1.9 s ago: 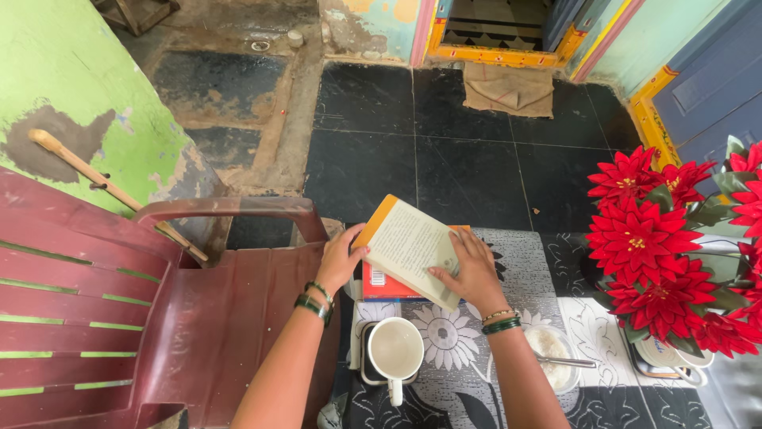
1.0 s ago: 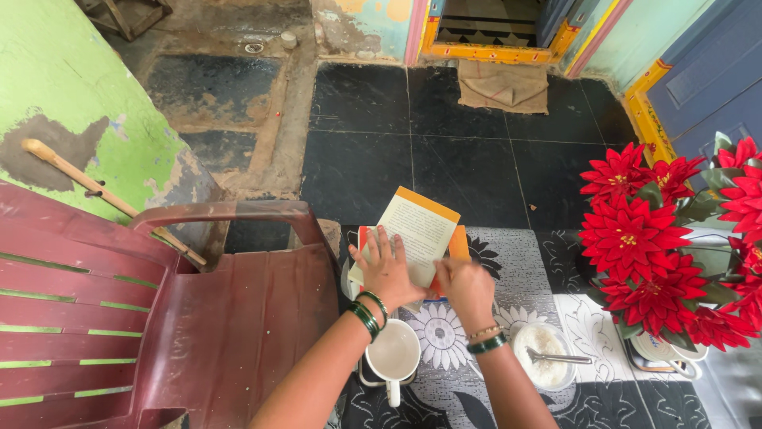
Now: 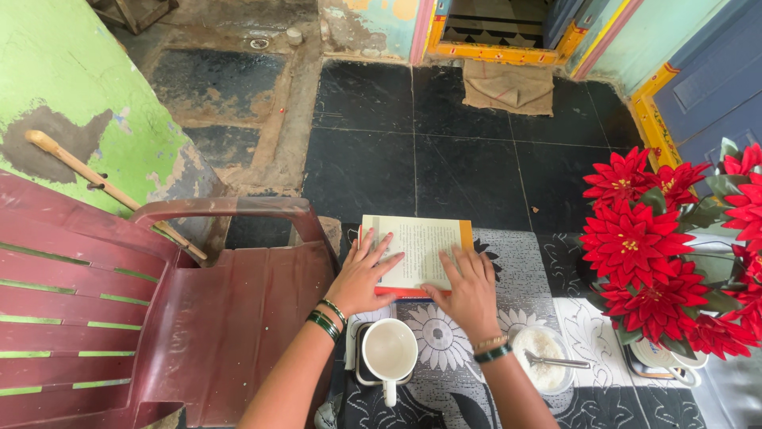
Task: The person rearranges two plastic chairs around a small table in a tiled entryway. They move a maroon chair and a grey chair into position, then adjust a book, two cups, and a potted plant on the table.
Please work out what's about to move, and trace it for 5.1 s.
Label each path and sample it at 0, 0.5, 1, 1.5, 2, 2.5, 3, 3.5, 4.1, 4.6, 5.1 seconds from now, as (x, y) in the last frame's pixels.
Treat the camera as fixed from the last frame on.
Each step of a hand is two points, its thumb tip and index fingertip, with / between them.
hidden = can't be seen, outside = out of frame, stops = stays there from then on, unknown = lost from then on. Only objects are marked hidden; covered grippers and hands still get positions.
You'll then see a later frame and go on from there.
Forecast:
maroon plastic chair: (161, 317) (161, 317) (161, 317) (161, 317) (161, 317) (161, 317) (161, 317) (161, 317) (161, 317) (161, 317) (161, 293)
left hand: (392, 298)/(403, 254) (398, 297)/(405, 255) (397, 298)/(402, 259) (381, 304)/(377, 269) (355, 339)/(350, 317) (316, 364)/(311, 340) (234, 407)/(228, 382) outside/(198, 423) (77, 413)/(44, 386) outside outside
right hand: (424, 287)/(444, 254) (424, 300)/(438, 251) (427, 300)/(436, 255) (431, 306)/(438, 265) (428, 332)/(435, 311) (375, 380)/(390, 364) (262, 428)/(275, 398) outside/(263, 402) (158, 414)/(164, 374) outside (22, 248)/outside

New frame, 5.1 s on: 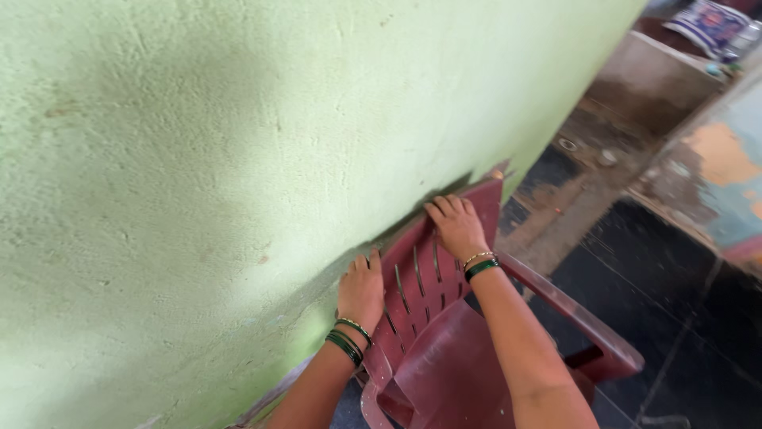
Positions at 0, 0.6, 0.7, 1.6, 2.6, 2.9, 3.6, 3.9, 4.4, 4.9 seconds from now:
maroon plastic chair: (458, 322) (436, 329) (434, 334) outside outside outside outside outside outside outside
left hand: (380, 288)/(372, 248) (332, 313)/(335, 274) (324, 326)/(325, 285) outside outside outside outside outside outside outside
right hand: (434, 238)/(427, 202) (416, 239)/(407, 209) (410, 244)/(399, 213) outside outside outside outside outside outside outside

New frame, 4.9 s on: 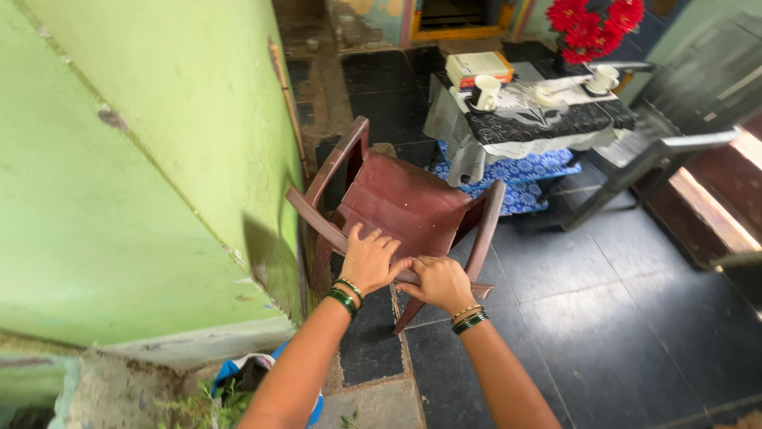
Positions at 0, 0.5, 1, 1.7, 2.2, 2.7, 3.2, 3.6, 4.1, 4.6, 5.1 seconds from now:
maroon plastic chair: (391, 226) (389, 231) (407, 252) (485, 278) (500, 236) (498, 199) (506, 177) (519, 177) (524, 206) (541, 233) (560, 266)
left hand: (409, 261)/(396, 242) (406, 298)/(387, 275) (439, 301)/(417, 278) (544, 269)/(512, 248) (541, 180)/(519, 161) (539, 136)/(516, 127) (538, 109)/(513, 111) (541, 105)/(515, 107) (531, 122)/(501, 129) (562, 164)/(516, 154) (560, 179)/(521, 202)
right hand: (397, 288)/(412, 260) (410, 299)/(436, 295) (444, 301)/(471, 292) (542, 278)/(570, 257) (539, 189)/(557, 190) (550, 139)/(564, 152) (558, 105)/(566, 121) (557, 98)/(562, 112) (544, 112)/(551, 123) (572, 164)/(579, 145) (580, 200)/(599, 185)

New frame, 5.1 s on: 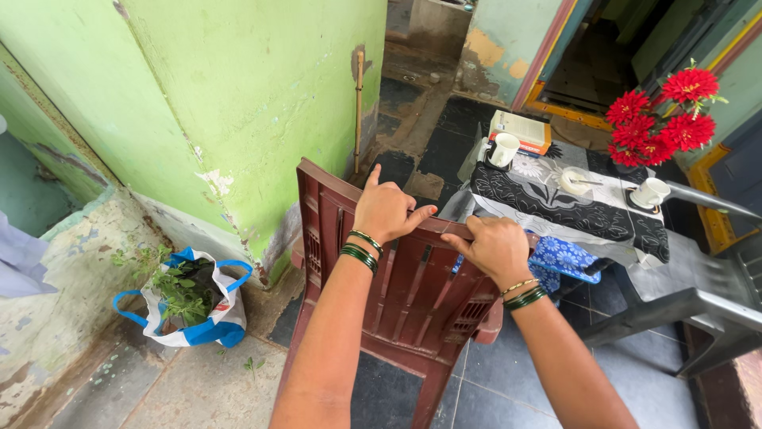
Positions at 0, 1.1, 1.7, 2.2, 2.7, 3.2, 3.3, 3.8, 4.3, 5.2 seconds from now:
maroon plastic chair: (395, 288) (400, 288) (403, 279) (409, 281) (422, 310) (445, 379) (453, 382) (443, 420) outside (656, 372)
left hand: (434, 211)/(403, 220) (427, 202)/(406, 214) (436, 190)/(414, 202) (452, 189)/(428, 200) (460, 212)/(426, 231) (454, 269)/(420, 290) (459, 274)/(426, 297) (487, 319)/(437, 323) (500, 345)/(476, 363) (699, 274)/(665, 288)
right hand: (443, 239)/(476, 238) (440, 203)/(455, 219) (448, 189)/(462, 204) (453, 217)/(481, 221) (464, 234)/(482, 227) (463, 284)/(478, 267) (475, 295)/(485, 272) (493, 311)/(520, 291) (522, 337)/(555, 315) (725, 302)/outside

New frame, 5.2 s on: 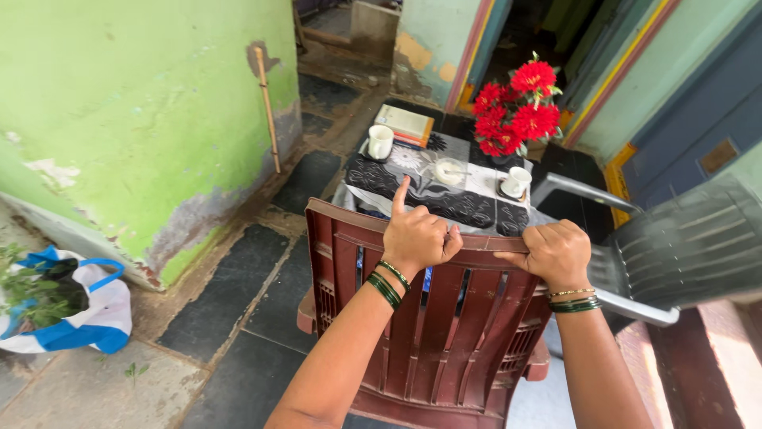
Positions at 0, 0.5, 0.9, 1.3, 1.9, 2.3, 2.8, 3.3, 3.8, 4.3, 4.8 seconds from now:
maroon plastic chair: (426, 316) (459, 322) (456, 311) (422, 307) (382, 279) (357, 279) (358, 318) (342, 352) (324, 376) (345, 360) (375, 350)
left hand: (452, 222)/(436, 238) (448, 245)/(419, 231) (464, 239)/(438, 227) (441, 223)/(426, 222) (387, 220)/(369, 201) (368, 210)/(352, 204) (388, 233)/(370, 211) (365, 268)/(351, 234) (347, 303)/(331, 283) (358, 308)/(336, 297) (389, 298)/(369, 290)
right hand: (493, 250)/(537, 251) (505, 260)/(536, 255) (464, 218)/(480, 236) (463, 212)/(467, 230) (401, 205)/(406, 222) (399, 209)/(403, 229) (461, 266)/(479, 263) (439, 299)/(461, 299) (440, 312)/(467, 318) (452, 299)/(476, 293) (443, 292)/(457, 288)

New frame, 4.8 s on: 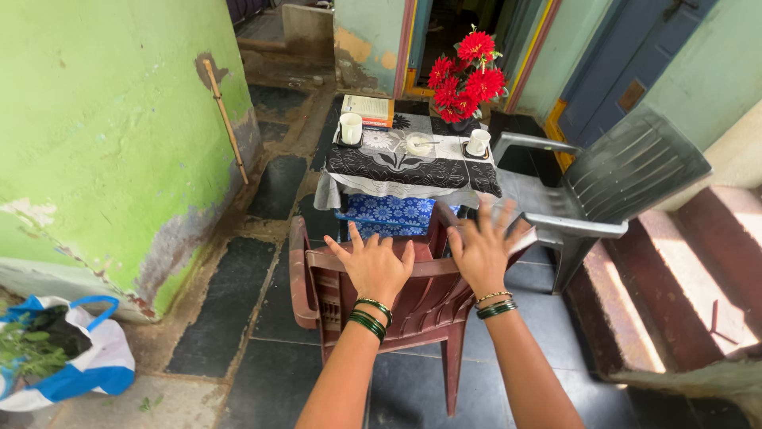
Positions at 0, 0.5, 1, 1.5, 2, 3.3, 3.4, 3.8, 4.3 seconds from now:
maroon plastic chair: (405, 292) (393, 272) (385, 279) (383, 284) (381, 295) (356, 275) (352, 272) (353, 262) (358, 275)
left hand: (409, 242)/(387, 242) (395, 244)/(381, 243) (374, 283)/(368, 284) (378, 289)/(360, 303) (383, 298)/(360, 308) (365, 309)/(372, 284) (364, 311)/(373, 287) (369, 321)/(381, 290) (398, 327)/(408, 318)
right hand: (451, 229)/(462, 223) (420, 268)/(447, 274) (401, 307)/(428, 316) (398, 314)/(426, 323) (404, 316)/(422, 328) (395, 296)/(405, 314) (397, 299)/(406, 313) (405, 300)/(413, 308) (415, 308)/(420, 307)

